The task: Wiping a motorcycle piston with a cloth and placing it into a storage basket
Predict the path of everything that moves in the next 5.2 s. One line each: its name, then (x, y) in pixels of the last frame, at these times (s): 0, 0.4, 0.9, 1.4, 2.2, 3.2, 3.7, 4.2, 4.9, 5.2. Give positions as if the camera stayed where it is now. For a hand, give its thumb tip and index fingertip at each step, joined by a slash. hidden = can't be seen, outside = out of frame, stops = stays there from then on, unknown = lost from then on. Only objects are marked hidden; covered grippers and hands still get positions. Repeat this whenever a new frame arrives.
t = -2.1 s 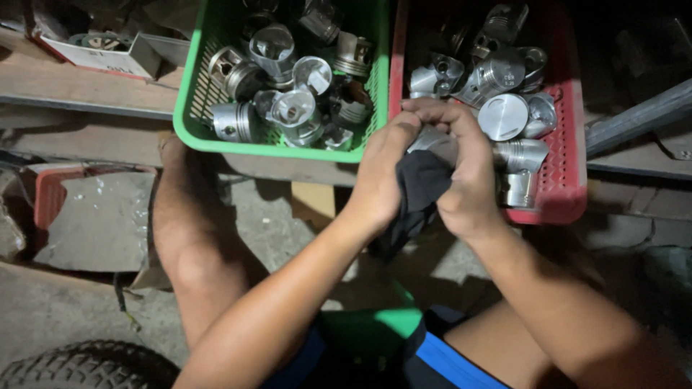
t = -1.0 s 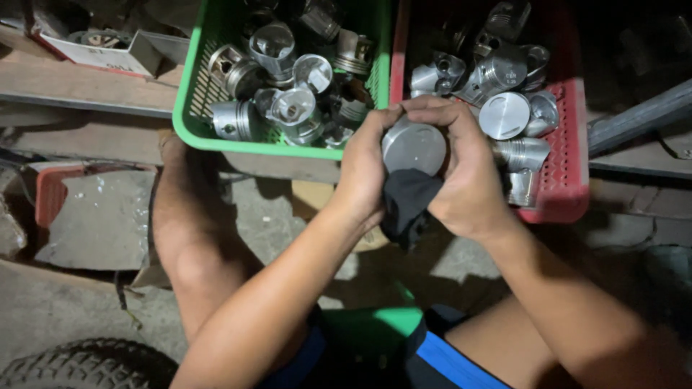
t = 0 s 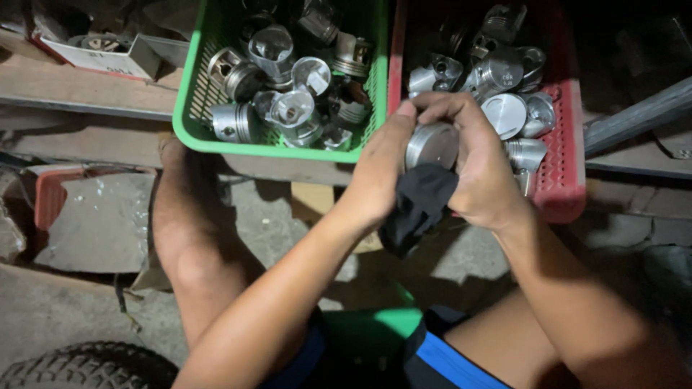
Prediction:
silver metal piston: (431, 148) (431, 124) (432, 112) (443, 115) (423, 125) (434, 148) (431, 141) (434, 156) (440, 152) (427, 151)
dark gray cloth: (418, 203) (421, 190) (440, 175) (443, 190) (459, 189) (453, 206) (457, 208) (454, 211) (458, 212) (455, 205)
left hand: (403, 113)/(433, 115) (397, 110)/(430, 105) (415, 108)/(408, 100) (454, 160)/(433, 72) (443, 164)/(413, 98) (453, 189)/(453, 105) (452, 181)/(435, 97) (435, 141)/(445, 121) (421, 128)/(447, 142) (396, 108)/(443, 120)
right hand: (410, 185)/(428, 126) (440, 154)/(426, 82) (472, 106)/(443, 72) (480, 125)/(456, 84) (487, 122)/(473, 91) (485, 146)/(484, 113) (483, 140)/(486, 126) (471, 124)/(490, 136) (481, 129)/(500, 136) (476, 134)/(489, 136)

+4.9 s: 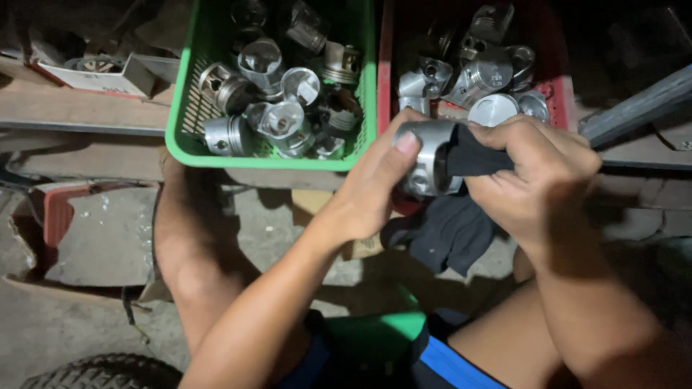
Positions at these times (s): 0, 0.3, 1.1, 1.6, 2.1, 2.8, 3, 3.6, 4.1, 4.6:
silver metal piston: (428, 159) (417, 158) (428, 159) (412, 144) (419, 151) (421, 155) (417, 159) (412, 159) (421, 161) (409, 178)
left hand: (405, 137)/(437, 147) (383, 117)/(432, 125) (410, 125)/(434, 123) (417, 139)/(424, 101) (425, 150)/(427, 114) (429, 156)/(426, 122) (419, 142)/(424, 137) (407, 132)/(418, 147) (418, 134)/(428, 143) (408, 132)/(422, 185)
right hand: (471, 132)/(490, 139) (467, 138)/(480, 139) (476, 156)/(475, 137) (459, 160)/(467, 164) (459, 153)/(470, 165) (460, 168)/(453, 164) (458, 158)/(463, 144) (447, 156)/(459, 152) (452, 150)/(464, 145) (436, 126)/(447, 102)

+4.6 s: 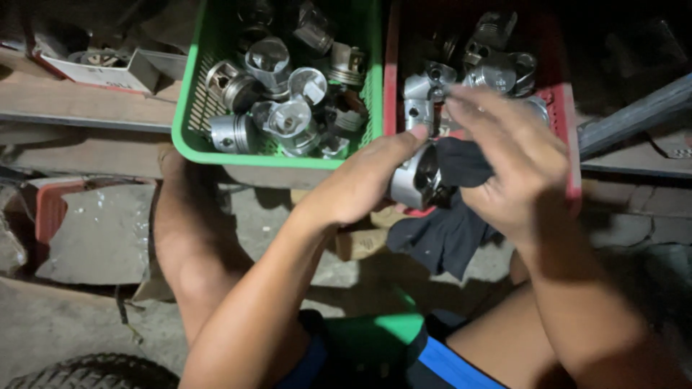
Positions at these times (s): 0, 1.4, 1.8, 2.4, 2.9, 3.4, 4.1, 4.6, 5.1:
silver metal piston: (415, 175) (425, 154) (431, 163) (420, 155) (436, 143) (433, 151) (433, 144) (432, 148) (419, 157)
dark gray cloth: (446, 221) (451, 216) (456, 219) (453, 216) (464, 211) (457, 217) (456, 214) (453, 206) (428, 213)
left hand: (415, 130)/(427, 183) (431, 144)/(437, 123) (431, 140)/(443, 137) (413, 128)/(437, 124) (436, 164)/(452, 102) (434, 181)/(451, 116) (439, 162)/(457, 107) (425, 125)/(452, 112) (416, 114)/(429, 123)
right hand: (442, 125)/(453, 102) (469, 129)/(478, 132) (464, 132)/(482, 148) (464, 144)/(484, 142) (469, 157)/(474, 153) (476, 177)/(472, 170) (478, 166)/(479, 165) (455, 168)/(456, 164) (435, 176)/(440, 165)

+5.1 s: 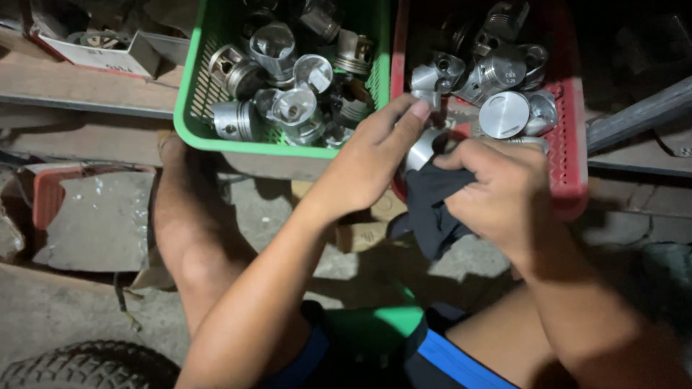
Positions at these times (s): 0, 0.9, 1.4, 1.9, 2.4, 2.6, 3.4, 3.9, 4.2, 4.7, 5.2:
silver metal piston: (426, 150) (435, 133) (430, 130) (417, 147) (420, 134) (413, 133) (425, 125) (423, 138) (422, 140) (434, 167) (423, 163)
dark gray cloth: (432, 207) (447, 198) (438, 205) (435, 214) (441, 197) (460, 186) (476, 176) (483, 171) (476, 194) (473, 195) (462, 194)
left hand: (425, 106)/(437, 116) (436, 113)/(453, 107) (429, 110)/(440, 109) (408, 101)/(420, 136) (402, 95)/(439, 107) (382, 108)/(429, 93) (400, 113)/(426, 80) (389, 121)/(430, 94) (392, 129)/(427, 95) (468, 173)/(474, 144) (450, 160)/(445, 164)
right hand: (441, 171)/(447, 160) (454, 162)/(471, 159) (451, 174)/(466, 172) (438, 144)/(464, 173) (446, 157)/(464, 160) (507, 142)/(512, 122) (525, 116)/(526, 102) (540, 119)/(519, 107) (541, 121)/(532, 96) (504, 118)/(506, 94) (484, 159)/(464, 107)

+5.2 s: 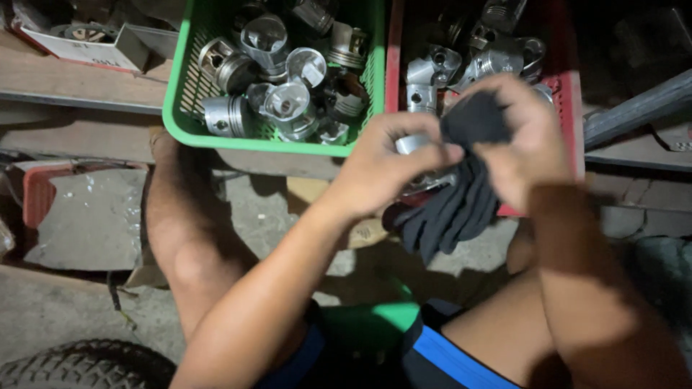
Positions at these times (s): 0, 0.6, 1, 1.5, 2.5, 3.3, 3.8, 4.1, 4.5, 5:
silver metal piston: (424, 160) (398, 128) (397, 112) (407, 121) (404, 124) (402, 123) (400, 123) (397, 123) (391, 119) (389, 123)
dark gray cloth: (463, 192) (483, 149) (458, 185) (429, 209) (432, 214) (431, 189) (444, 188) (431, 220) (419, 199) (422, 181)
left hand: (452, 158)/(446, 162) (385, 77)/(404, 80) (389, 83)/(400, 71) (428, 108)/(425, 97) (437, 101)/(431, 102) (431, 96)/(430, 103) (416, 88)/(420, 97) (401, 76)/(416, 92) stops
right hand: (486, 156)/(466, 103) (589, 89)/(542, 59) (464, 163)/(452, 150) (421, 194)/(417, 182) (411, 204)/(449, 208) (411, 200)/(445, 207) (422, 181)/(434, 185) (405, 205)/(437, 230) (383, 221)/(409, 235) (390, 206)/(409, 208)

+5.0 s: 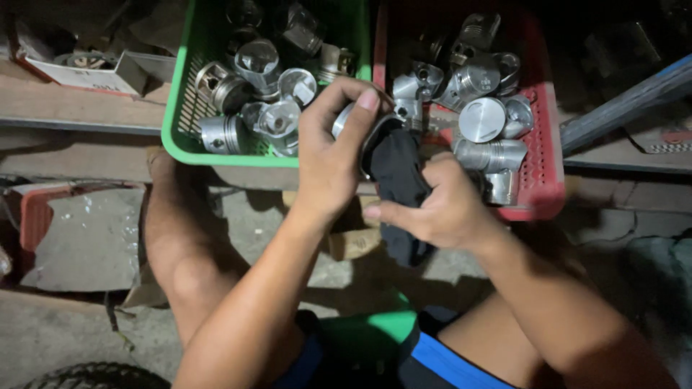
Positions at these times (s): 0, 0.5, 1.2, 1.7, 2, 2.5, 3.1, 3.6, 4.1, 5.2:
silver metal piston: (364, 135) (403, 121) (419, 118) (423, 122) (423, 108) (409, 133) (387, 123) (390, 130) (389, 130) (414, 122)
dark gray cloth: (401, 188) (437, 191) (461, 186) (461, 178) (459, 172) (459, 179) (425, 176) (410, 196) (410, 213) (438, 197)
left hand: (375, 95)/(385, 108) (417, 141)/(403, 87) (423, 142)/(413, 80) (433, 169)/(426, 103) (391, 121)/(413, 80) (369, 107)/(399, 93) (383, 136)/(394, 85) (399, 134)/(391, 99) (411, 128)/(389, 102) (407, 138)/(406, 76)
right hand: (372, 213)/(390, 214) (420, 136)/(430, 189) (429, 164)/(462, 183) (448, 152)/(454, 118) (446, 148)/(461, 148) (453, 165)/(467, 169) (411, 193)/(428, 187) (399, 207)/(417, 205) (387, 196)/(413, 207) (422, 161)/(435, 177)

